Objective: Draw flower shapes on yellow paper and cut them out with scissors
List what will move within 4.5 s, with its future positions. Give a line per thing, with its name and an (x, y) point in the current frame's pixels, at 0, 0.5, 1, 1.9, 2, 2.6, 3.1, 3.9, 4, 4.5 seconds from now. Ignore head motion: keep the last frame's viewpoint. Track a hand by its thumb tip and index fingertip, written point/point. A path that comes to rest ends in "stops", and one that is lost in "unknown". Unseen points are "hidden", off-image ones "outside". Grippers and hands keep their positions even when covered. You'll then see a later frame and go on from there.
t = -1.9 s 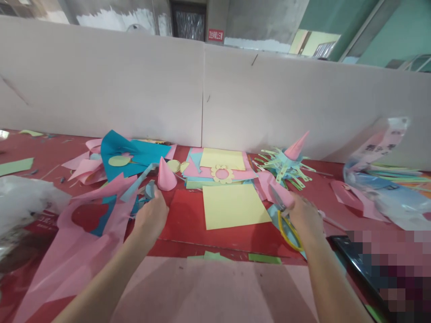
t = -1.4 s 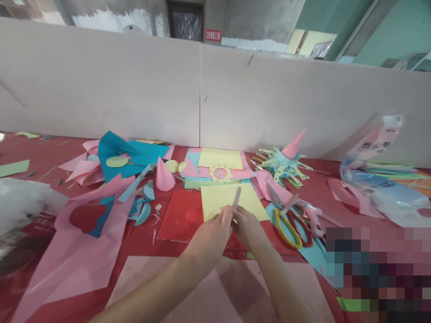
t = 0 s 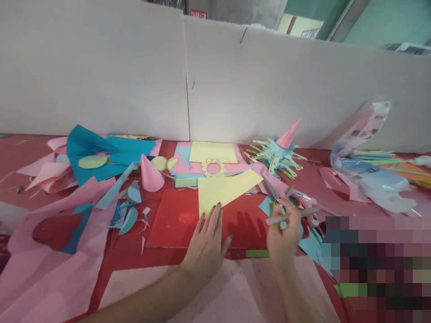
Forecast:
white pen: (292, 215) (282, 211) (289, 215) (248, 196) (242, 196) (219, 198) (223, 203) (234, 201) (233, 201) (228, 204)
yellow paper sheet: (224, 191) (231, 196) (235, 189) (229, 191) stops
left hand: (229, 236)/(225, 211) (232, 243)/(230, 219) (227, 236)/(229, 212) (224, 229)/(229, 223) (216, 218)/(215, 217) (209, 212)/(215, 214) (214, 212)/(218, 214) (213, 213)/(214, 203) (213, 214)/(212, 204) (215, 215)/(212, 211)
right hand: (278, 210)/(278, 198) (267, 205)/(273, 199) (268, 210)/(269, 211) (240, 194)/(231, 189) (236, 197)/(227, 196) (234, 202)/(234, 189) (221, 205)/(220, 203) (237, 195)/(231, 200) (237, 195)/(230, 202) (231, 199)/(227, 204)

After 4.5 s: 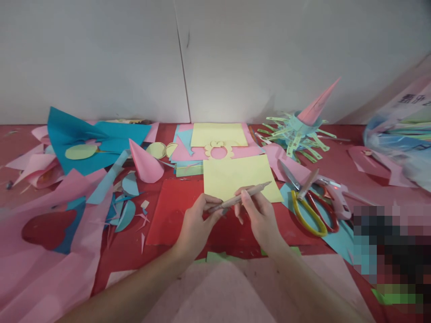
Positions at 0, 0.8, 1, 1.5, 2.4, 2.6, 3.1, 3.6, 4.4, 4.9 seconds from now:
white pen: (239, 197) (257, 188) (252, 199) (248, 182) (260, 202) (259, 207) (256, 201) (251, 204) (244, 205) (238, 207)
left hand: (222, 210)/(219, 205) (179, 190)/(204, 220) (181, 197)/(199, 230) (194, 192)/(191, 234) (242, 239)/(235, 209) (242, 240)/(235, 208) (244, 242)/(236, 208) (243, 242)/(234, 209) (242, 240)/(233, 210) (243, 241)/(235, 205)
right hand: (243, 191)/(237, 198) (270, 178)/(262, 184) (257, 183)/(250, 174) (258, 185)/(254, 180) (246, 188)/(246, 189) (243, 190)/(239, 187) (240, 188)/(237, 187) (237, 191)/(233, 188) (231, 194)/(228, 187) (227, 198)/(224, 187)

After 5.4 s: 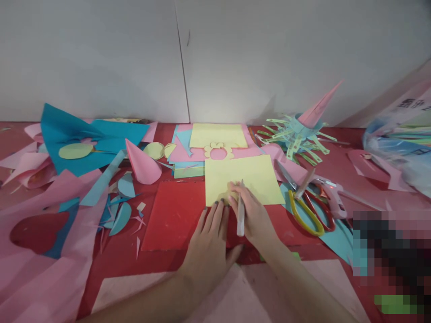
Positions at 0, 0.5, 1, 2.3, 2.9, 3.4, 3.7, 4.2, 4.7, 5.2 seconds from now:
white pen: (241, 210) (257, 211) (255, 203) stops
left hand: (240, 244)/(229, 209) (239, 242)/(225, 211) (237, 242)/(221, 214) (237, 242)/(223, 214) stops
right hand: (231, 200)/(227, 188) (242, 193)/(234, 186) (234, 192)/(236, 196) (234, 194)/(241, 208) (234, 193)/(239, 207) stops

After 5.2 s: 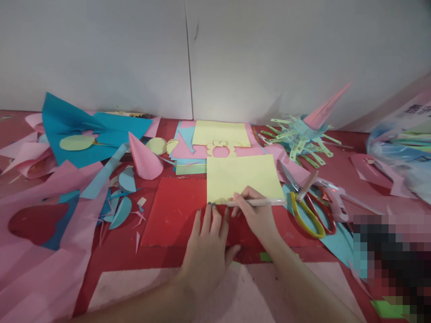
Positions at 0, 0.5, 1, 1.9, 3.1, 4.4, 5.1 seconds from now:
right hand: (235, 194)/(240, 207) (236, 193)/(241, 206) (236, 193)/(241, 207) (239, 190)/(241, 203) (239, 191)/(241, 203) (241, 190)/(244, 203) (244, 189)/(246, 204)

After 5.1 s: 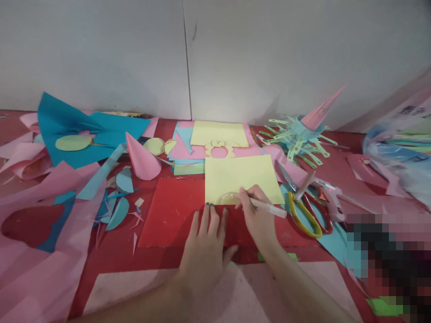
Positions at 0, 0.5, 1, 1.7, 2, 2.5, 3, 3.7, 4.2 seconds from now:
white pen: (257, 204) (257, 203) (258, 204) (267, 197) (264, 198) (264, 198) (272, 198) stops
right hand: (241, 189)/(244, 204) (240, 190)/(242, 204) (242, 190)/(244, 204) (249, 186)/(252, 200) (247, 187)/(249, 200) (246, 187)/(249, 200) (253, 186)/(256, 200) stops

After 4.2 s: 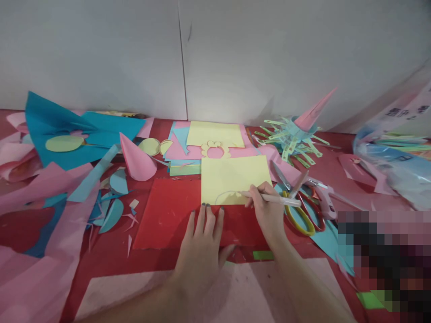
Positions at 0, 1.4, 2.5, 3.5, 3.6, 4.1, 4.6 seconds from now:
white pen: (269, 197) (270, 199) (278, 200) (272, 199) (276, 198) stops
right hand: (252, 186)/(255, 200) (254, 188)/(258, 201) (260, 188)/(264, 202) (254, 188)/(257, 202) (257, 188)/(261, 202) stops

